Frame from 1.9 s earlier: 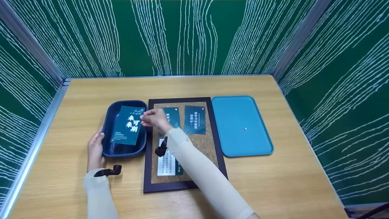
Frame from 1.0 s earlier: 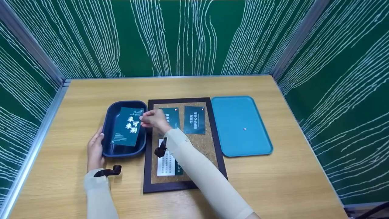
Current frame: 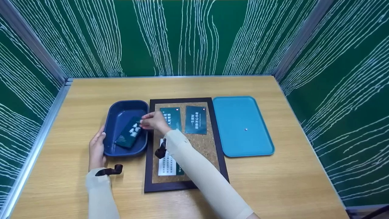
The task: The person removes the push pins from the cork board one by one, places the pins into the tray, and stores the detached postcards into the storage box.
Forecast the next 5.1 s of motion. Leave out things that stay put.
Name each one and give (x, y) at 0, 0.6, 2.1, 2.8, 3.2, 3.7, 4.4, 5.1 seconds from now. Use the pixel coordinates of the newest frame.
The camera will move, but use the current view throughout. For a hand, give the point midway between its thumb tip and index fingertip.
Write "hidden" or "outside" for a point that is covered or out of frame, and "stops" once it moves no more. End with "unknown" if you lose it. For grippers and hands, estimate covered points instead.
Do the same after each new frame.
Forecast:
left hand: (111, 127) (111, 127) (112, 126) (115, 119) (137, 120) (163, 128) (182, 148) (185, 154)
right hand: (149, 119) (148, 121) (155, 122) (164, 122) (170, 124) (178, 127) (182, 133) (181, 138)

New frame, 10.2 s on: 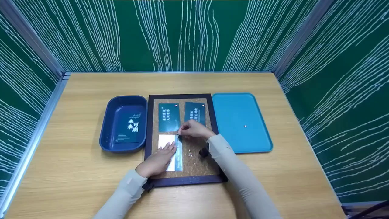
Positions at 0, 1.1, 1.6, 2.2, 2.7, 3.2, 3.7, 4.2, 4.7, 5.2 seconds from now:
small metal push pin: (178, 133) (198, 127) (207, 124) (218, 120) (225, 119) (231, 118) (234, 117) (235, 117) (237, 116) (233, 130)
right hand: (187, 132) (206, 126) (216, 123) (227, 120) (234, 118) (240, 117) (243, 116) (244, 116) stops

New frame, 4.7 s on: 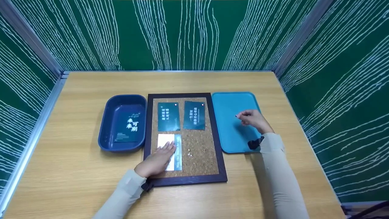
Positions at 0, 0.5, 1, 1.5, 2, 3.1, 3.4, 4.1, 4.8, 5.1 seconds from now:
small metal push pin: (236, 116) (232, 129) stops
right hand: (245, 115) (246, 114) (245, 115) (244, 114) (236, 113) (209, 121) (203, 124) (194, 132) stops

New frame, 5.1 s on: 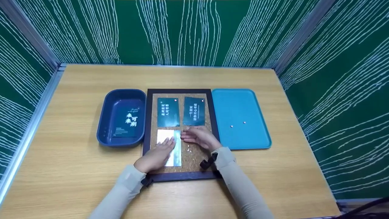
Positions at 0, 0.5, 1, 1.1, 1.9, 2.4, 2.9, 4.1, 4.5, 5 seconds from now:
right hand: (192, 129) (192, 129) (191, 129) (191, 129) (189, 134) (189, 135) (187, 137) stops

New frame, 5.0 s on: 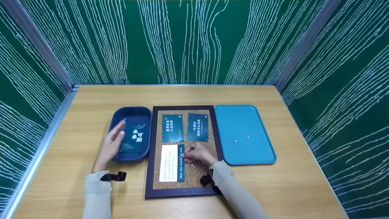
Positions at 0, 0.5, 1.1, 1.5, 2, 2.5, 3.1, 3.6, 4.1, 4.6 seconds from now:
white postcard with green stripe: (173, 163) (172, 163) (172, 163) (173, 163) (172, 162) (173, 162) (172, 158) (168, 150) (162, 139) (154, 134)
left hand: (132, 125) (115, 125) (114, 130) (115, 132) unknown
right hand: (191, 155) (191, 154) (191, 154) (191, 154) (191, 154) (190, 153) (190, 149) (187, 140) (182, 130) (173, 125)

